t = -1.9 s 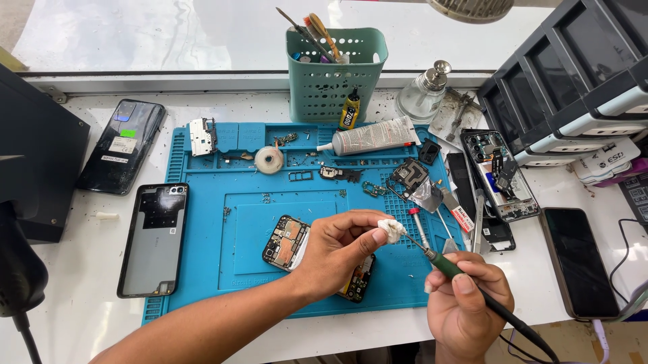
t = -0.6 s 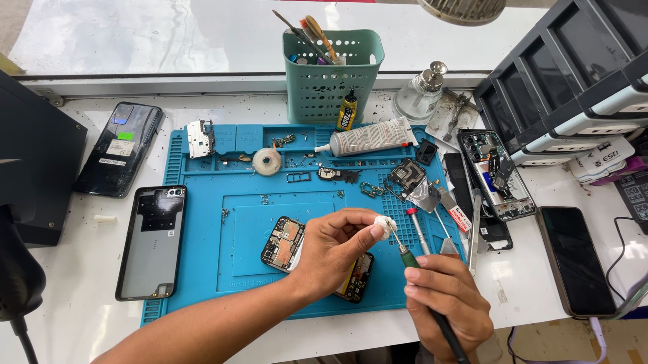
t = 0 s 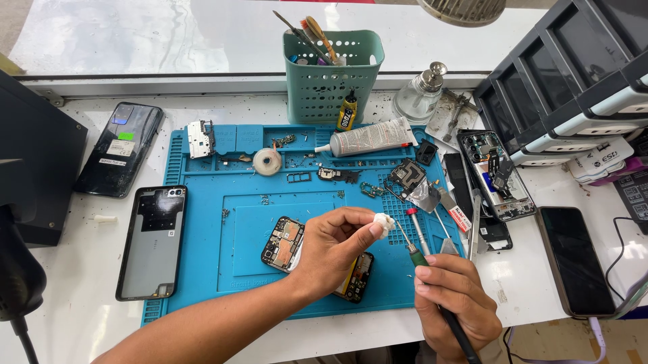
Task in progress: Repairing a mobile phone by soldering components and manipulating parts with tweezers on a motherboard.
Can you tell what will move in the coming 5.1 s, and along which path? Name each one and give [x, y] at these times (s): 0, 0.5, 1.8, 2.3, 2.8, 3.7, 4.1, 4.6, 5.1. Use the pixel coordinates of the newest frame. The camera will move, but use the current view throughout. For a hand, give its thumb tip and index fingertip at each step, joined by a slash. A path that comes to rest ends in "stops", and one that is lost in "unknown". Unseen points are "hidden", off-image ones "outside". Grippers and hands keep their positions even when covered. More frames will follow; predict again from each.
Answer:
green-handled soldering iron: [421, 265] [414, 268] [437, 276] [442, 273] [447, 275] [511, 286] outside outside outside
white tissue wad: [383, 222] [383, 224] [386, 231] [379, 233] [363, 232] [385, 279] [418, 317] [412, 253] hidden
left hand: [380, 229]/[382, 221] [378, 230]/[381, 222] [382, 237]/[386, 227] [379, 239]/[381, 229] [367, 239]/[365, 228] [390, 280]/[384, 278] [420, 318]/[427, 313] [418, 257]/[416, 254] [440, 227]/[454, 219]
right hand: [416, 286]/[419, 287] [407, 290]/[409, 289] [435, 281]/[441, 273] [447, 279]/[449, 274] [449, 277]/[447, 272] [510, 292]/[516, 285] outside outside outside

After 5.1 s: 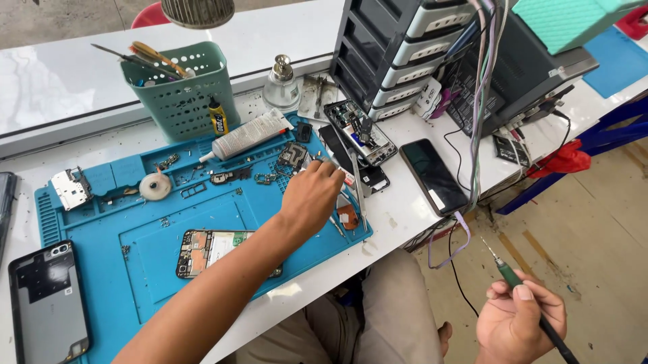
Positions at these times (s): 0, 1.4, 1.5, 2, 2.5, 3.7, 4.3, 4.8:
green-handled soldering iron: [516, 283] [504, 263] [503, 263] [503, 262] [521, 262] [631, 302] outside outside
left hand: [328, 188]/[337, 178] [361, 346]/[339, 341] [359, 343]/[339, 341] [358, 343]/[346, 342] [357, 344]/[343, 340] [376, 327]/[382, 315] [357, 283]/[360, 283] [345, 267]/[345, 263]
right hand: [521, 290]/[522, 286] [512, 274]/[522, 273] [510, 274]/[520, 274] [510, 273]/[520, 271] [529, 269]/[540, 270] outside outside outside

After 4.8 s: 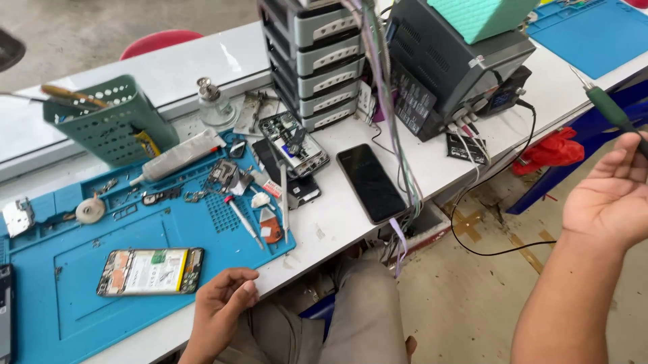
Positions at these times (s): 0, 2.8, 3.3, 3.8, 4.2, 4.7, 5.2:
left hand: [250, 281]/[258, 277] [262, 285]/[262, 278] [236, 315]/[229, 304] [247, 347]/[248, 342] [240, 353]/[240, 353] [237, 359]/[236, 350] [235, 359]/[227, 354]
right hand: outside [463, 114]/[463, 109] unknown

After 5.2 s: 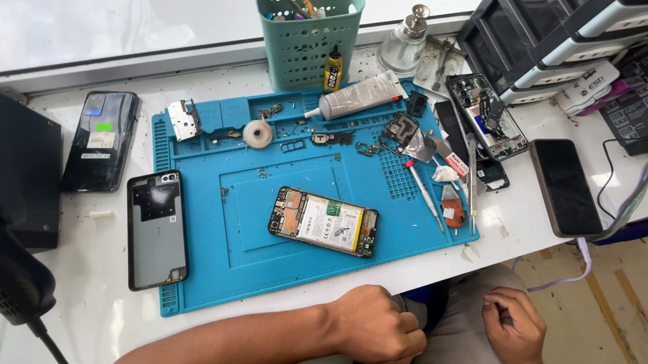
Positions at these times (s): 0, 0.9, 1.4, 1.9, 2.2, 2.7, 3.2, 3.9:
left hand: [420, 346]/[401, 335] [407, 334]/[403, 335] [399, 309]/[395, 317] [398, 307]/[395, 315] [399, 310]/[397, 316] [397, 311]/[393, 319] [396, 309]/[394, 317] [398, 321]/[392, 323]
right hand: [492, 299]/[486, 297] [501, 268]/[504, 273] [392, 212]/[393, 209] [361, 260]/[378, 201] [363, 261]/[377, 204] [361, 258]/[379, 210] [361, 260]/[379, 216] [367, 257]/[376, 222]

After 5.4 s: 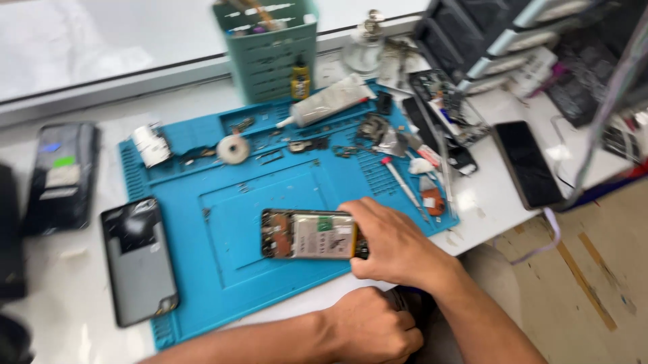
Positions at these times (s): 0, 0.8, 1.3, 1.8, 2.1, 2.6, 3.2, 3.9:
opened phone with exposed battery: [315, 235] [392, 187] [427, 187] [389, 201] [368, 212] [379, 236] [388, 245] [388, 244]
left hand: [411, 341]/[401, 335] [406, 290]/[401, 292] [396, 260]/[414, 257] [372, 243]/[384, 195] [369, 223]/[386, 213] [374, 222]/[407, 215] [384, 234]/[417, 227] [385, 233]/[415, 227]
right hand: [358, 261]/[340, 215] [428, 229]/[382, 212] [477, 215]/[407, 226] [378, 252]/[404, 211] [362, 259]/[402, 214] [434, 241]/[441, 203] [449, 235]/[456, 203] [437, 238]/[435, 210]

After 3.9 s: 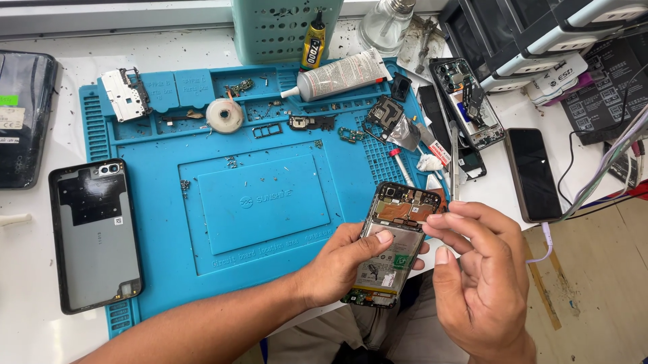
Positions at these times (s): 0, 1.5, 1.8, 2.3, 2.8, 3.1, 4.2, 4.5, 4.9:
opened phone with exposed battery: [391, 246] [386, 239] [383, 236] [385, 237] [382, 234] [383, 235] stops
left hand: [390, 234]/[419, 228] [388, 227]/[415, 228] [385, 222]/[405, 219] [386, 225]/[412, 218] [384, 221]/[403, 225] [385, 224]/[410, 216] [386, 224]/[411, 218] [388, 226]/[414, 220] [388, 225]/[414, 224]
right hand: [450, 248]/[454, 218] [435, 239]/[434, 207] [431, 224]/[430, 198] [436, 219]/[435, 194] [431, 217]/[429, 193] [432, 213]/[431, 192] [438, 216]/[436, 200] [444, 216]/[443, 204] [441, 217]/[439, 205]

